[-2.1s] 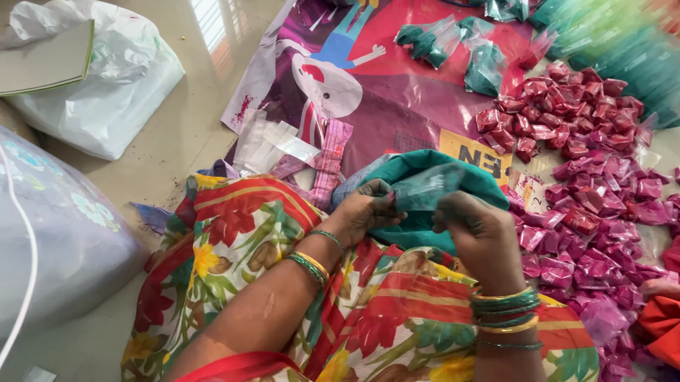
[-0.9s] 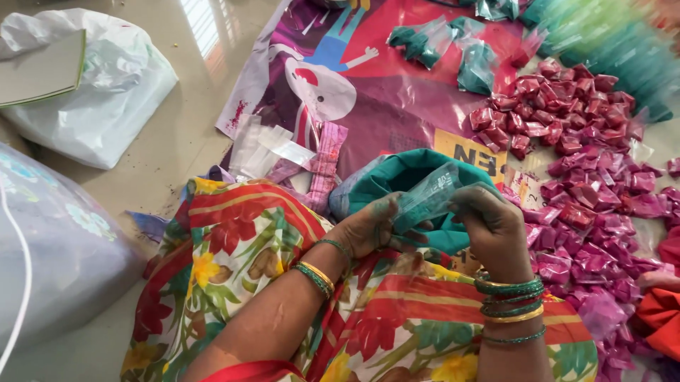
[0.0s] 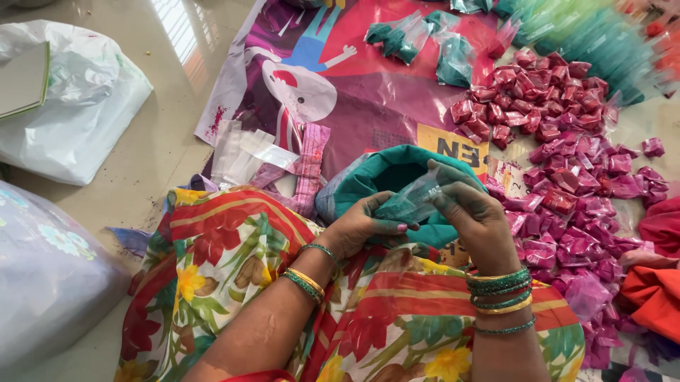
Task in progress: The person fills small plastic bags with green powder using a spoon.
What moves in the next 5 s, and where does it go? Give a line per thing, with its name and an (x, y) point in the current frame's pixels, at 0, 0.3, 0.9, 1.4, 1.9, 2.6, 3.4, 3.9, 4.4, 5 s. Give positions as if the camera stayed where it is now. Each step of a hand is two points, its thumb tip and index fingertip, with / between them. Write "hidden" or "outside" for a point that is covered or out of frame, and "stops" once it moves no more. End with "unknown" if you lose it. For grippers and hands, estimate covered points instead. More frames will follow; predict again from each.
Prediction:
small clear plastic bag of green powder: (412, 199) (424, 199) (397, 209) (417, 212) (450, 197) (458, 10) (512, 20) (512, 20) hidden hidden
small clear plastic bag with white print: hidden hidden hidden hidden hidden hidden hidden (272, 166) (323, 169) (378, 186)
left hand: (403, 228)/(408, 207) (388, 197)/(403, 194) (375, 188)/(397, 205) (403, 232)/(408, 217) (338, 150)/(339, 135) (302, 153)/(299, 150) (315, 179)/(300, 154) (272, 175)/(267, 169) (327, 173)/(330, 168) (370, 189)/(366, 171)
right hand: (437, 200)/(430, 194) (441, 202)/(444, 197) (412, 215)/(418, 204) (420, 223)/(438, 183) (478, 192)/(459, 169) (449, 32)/(446, 20) (467, 212)/(458, 200) (461, 210)/(452, 202) (410, 211)/(405, 193) (400, 199)/(394, 184)

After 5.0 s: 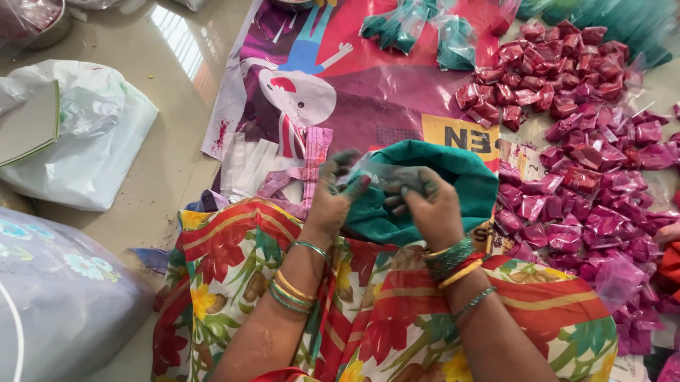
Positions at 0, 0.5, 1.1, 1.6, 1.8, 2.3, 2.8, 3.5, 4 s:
small clear plastic bag with white print: (380, 178) (387, 177) (376, 208) (373, 228) (385, 220) (352, 200) (340, 197) (341, 193) (337, 192)
left hand: (373, 182)/(368, 165) (357, 177)/(354, 179) (369, 199)/(364, 200) (365, 216)/(358, 212) (388, 228)/(378, 224) (334, 180)/(320, 154) (307, 173)/(321, 172) (305, 171)/(316, 167) (301, 172)/(317, 167)
right hand: (404, 189)/(396, 174) (408, 185)/(415, 158) (390, 212)/(378, 205) (377, 254)/(378, 222) (378, 236)/(365, 211) (373, 240)/(345, 206) (417, 205)/(418, 193) (445, 186)/(453, 183) (445, 182)/(453, 188)

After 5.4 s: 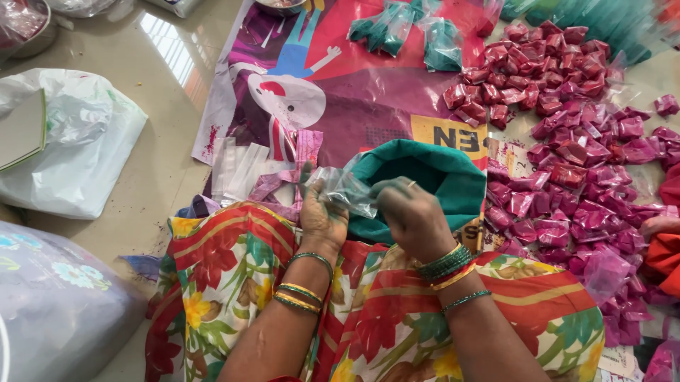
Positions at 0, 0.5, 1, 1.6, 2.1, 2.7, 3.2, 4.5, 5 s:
small clear plastic bag with white print: (342, 190) (350, 203) (341, 207) stops
metal spoon: (359, 197) (361, 204) (373, 211) (438, 191) (436, 201) (414, 193) (352, 212) (415, 201) (411, 196)
left hand: (315, 177)/(304, 164) (331, 175)/(331, 172) (298, 180)/(322, 182) (300, 180)/(323, 181) (301, 181)/(324, 181) (297, 185)/(318, 184) (296, 186)/(318, 183) (298, 185)/(322, 184) (290, 188)/(318, 185)
right hand: (386, 199)/(386, 197) (382, 217)/(382, 213) (387, 224)/(394, 221) (447, 184)/(455, 184) (454, 191)/(460, 194) (463, 178)/(465, 179) (368, 223)/(368, 215) (438, 186)/(445, 187) (459, 176)/(461, 178)

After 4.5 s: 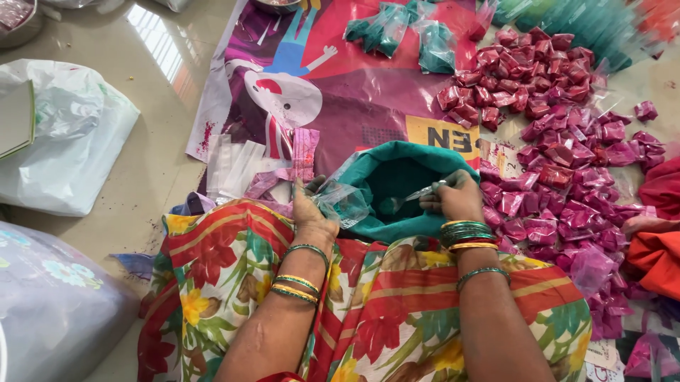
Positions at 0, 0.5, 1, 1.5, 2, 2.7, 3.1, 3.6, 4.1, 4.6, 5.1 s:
metal spoon: (412, 196) (411, 190) (353, 199) (426, 176) (411, 193) (420, 184) (356, 193) (417, 177) (407, 196) (411, 185) (392, 181)
right hand: (435, 182)/(441, 183) (459, 171)/(461, 173) (372, 202)/(377, 199) (450, 177)/(451, 176) (410, 189)/(416, 191) (468, 171)/(473, 171) (373, 196)/(379, 197) (439, 178)/(443, 179) (406, 193)/(412, 195) (447, 180)/(453, 181) (428, 173)/(434, 174)

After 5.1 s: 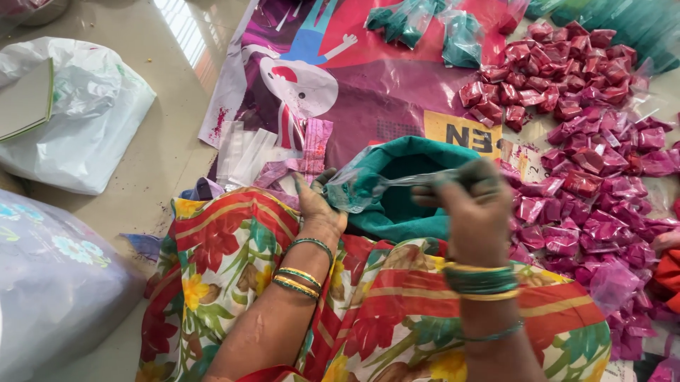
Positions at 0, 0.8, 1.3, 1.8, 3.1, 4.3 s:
small clear plastic bag with white print: (352, 189) (350, 189) (351, 190) (353, 189) (344, 172) (402, 169)
metal spoon: (402, 181) (428, 181) (419, 193) (436, 182) hidden hidden
left hand: (293, 174)/(330, 170) (296, 174)/(334, 172) (296, 173)/(333, 171) (295, 171)/(332, 170) (293, 166)/(329, 166) (368, 177)/(363, 144)
right hand: (441, 175)/(448, 177) (426, 181)/(437, 178) (421, 189)/(427, 189) (477, 175)/(483, 176) (439, 208)/(436, 191) (405, 179)/(446, 149)

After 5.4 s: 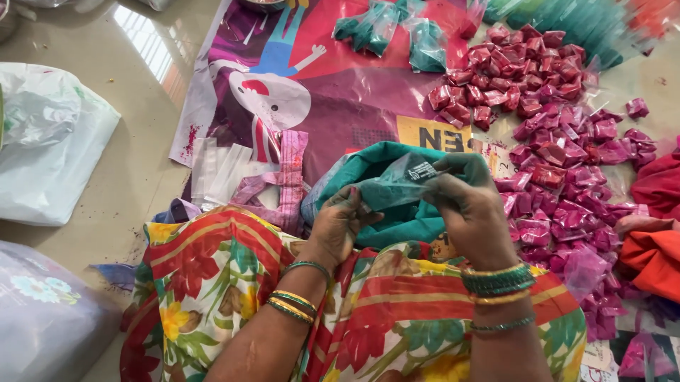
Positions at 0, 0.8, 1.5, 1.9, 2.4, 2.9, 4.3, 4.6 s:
small clear plastic bag with white print: (397, 184) (400, 209) (402, 214) (379, 194) (356, 181) (331, 166) (377, 203) (367, 183)
left hand: (349, 200)/(360, 202) (361, 193)/(382, 188) (393, 240)/(405, 212) (380, 233)/(389, 202) (299, 174)/(372, 167) (343, 185)/(343, 165) (372, 211)/(372, 204) (366, 212)/(366, 186)
right hand: (431, 199)/(424, 188) (430, 208)/(413, 203) (423, 207)/(414, 199) (474, 173)/(471, 152) (419, 215)/(424, 205) (423, 194)/(431, 195) (393, 229)/(410, 167) (390, 185)/(390, 173)

